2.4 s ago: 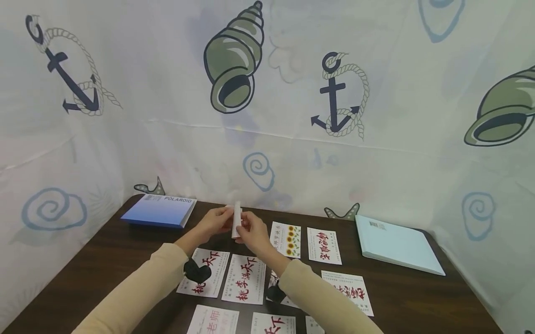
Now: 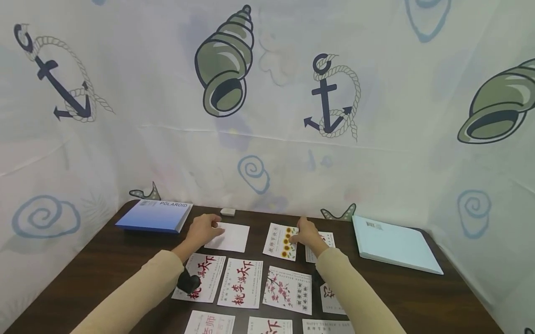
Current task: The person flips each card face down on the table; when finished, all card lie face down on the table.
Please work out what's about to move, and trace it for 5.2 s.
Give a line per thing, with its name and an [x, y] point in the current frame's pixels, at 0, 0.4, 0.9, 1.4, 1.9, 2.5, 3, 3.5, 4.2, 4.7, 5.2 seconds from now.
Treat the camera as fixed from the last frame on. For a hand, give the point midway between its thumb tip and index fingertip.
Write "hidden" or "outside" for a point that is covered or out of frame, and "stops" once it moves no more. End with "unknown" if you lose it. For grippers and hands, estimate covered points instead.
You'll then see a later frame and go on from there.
white card with sunflowers: [281, 242] [281, 240] [281, 239] [280, 236] [279, 227] [277, 235] [275, 241] stops
left hand: [216, 226] [258, 223] [264, 222] [261, 221] [267, 216] [258, 229] [257, 237] [258, 237] [285, 227] [301, 230] [300, 228]
right hand: [286, 234] [287, 231] [287, 230] [267, 235] [270, 227] [281, 234] [283, 239] [323, 232] [324, 235] [323, 235] [308, 239]

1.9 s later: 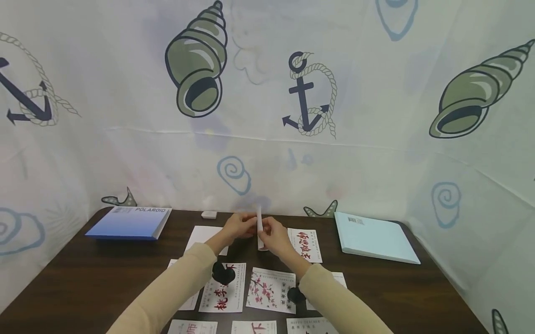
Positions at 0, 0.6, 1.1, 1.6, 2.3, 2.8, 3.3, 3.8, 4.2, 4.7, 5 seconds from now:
white card with sunflowers: [260, 228] [258, 236] [257, 243] stops
white card with bold red lettering: [304, 245] [304, 245] [304, 245] [304, 246] [303, 244] [304, 244] [302, 244] [303, 238] [305, 228] [301, 243] [301, 246]
left hand: [249, 217] [240, 231] [239, 239] [240, 239] [268, 228] [285, 230] [283, 227] [288, 221] [289, 228] [281, 239] [281, 243]
right hand: [252, 229] [264, 235] [266, 240] [306, 231] [307, 233] [306, 233] [291, 238] [294, 236] [307, 225] [308, 241] [308, 245]

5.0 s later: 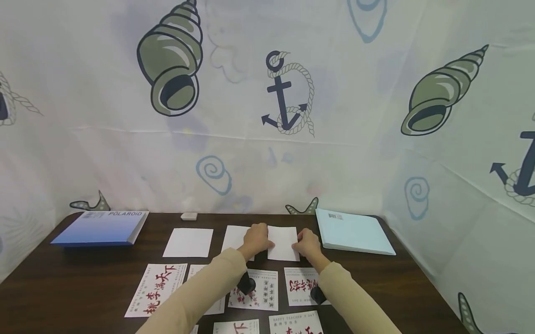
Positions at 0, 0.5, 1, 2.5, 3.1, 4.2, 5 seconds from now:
white card with vertical red calligraphy: [156, 289] [156, 289] [156, 289] [154, 287] [153, 287] [155, 273] [145, 289]
left hand: [263, 241] [263, 241] [252, 232] [139, 271] [137, 265] [147, 257] [128, 277]
right hand: [289, 242] [289, 242] [270, 235] [172, 270] [137, 292] [149, 271] [154, 290]

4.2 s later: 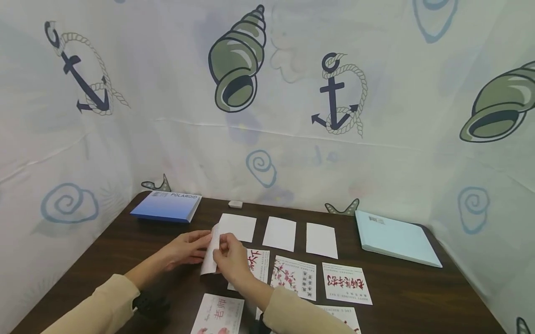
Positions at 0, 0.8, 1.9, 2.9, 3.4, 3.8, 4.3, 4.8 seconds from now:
white card with vertical red calligraphy: [211, 250] [200, 264] [204, 263] stops
white card with vertical red calligraphy: [252, 269] [252, 269] [248, 269] [250, 267] [249, 265] [250, 259] [252, 253] [247, 267]
left hand: [203, 236] [187, 251] [189, 248] [233, 245] [234, 242] [240, 238] [239, 243] [231, 255]
right hand: [208, 247] [209, 265] [258, 255] [259, 252] [232, 262] [239, 258] [255, 251] [256, 268]

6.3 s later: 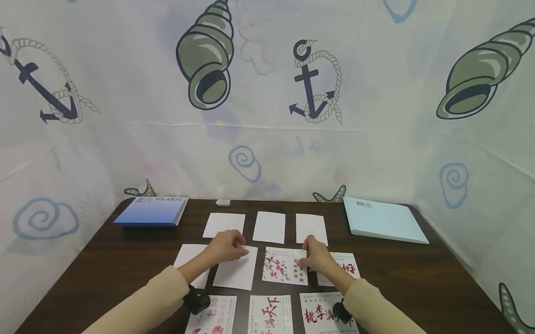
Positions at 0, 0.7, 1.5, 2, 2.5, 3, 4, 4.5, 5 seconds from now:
white card with pink blossom branch: [285, 265] [286, 264] [281, 260] [292, 253] [288, 263] [287, 268] stops
left hand: [239, 248] [263, 247] [271, 243] [274, 245] [264, 254] [262, 260] [262, 258] [268, 250] [294, 252]
right hand: [293, 256] [293, 255] [272, 255] [287, 249] [298, 260] [296, 265] [346, 259] stops

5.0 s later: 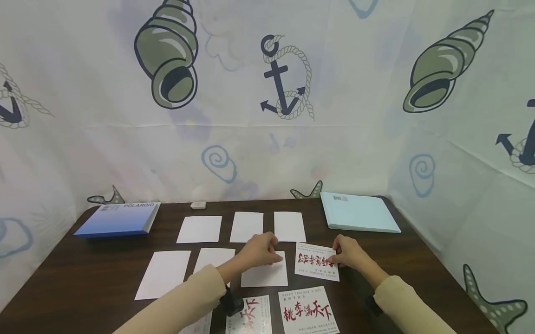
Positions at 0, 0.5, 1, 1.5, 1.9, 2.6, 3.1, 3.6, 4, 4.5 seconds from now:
white card with red greeting text: [317, 262] [317, 261] [317, 261] [316, 260] [317, 261] [315, 255] [318, 250] [318, 263] stops
left hand: [272, 251] [293, 256] [294, 254] [294, 252] [290, 247] [298, 242] [293, 246] [292, 260] stops
right hand: [325, 255] [325, 255] [325, 257] [325, 254] [323, 253] [306, 257] [328, 249] [329, 261] stops

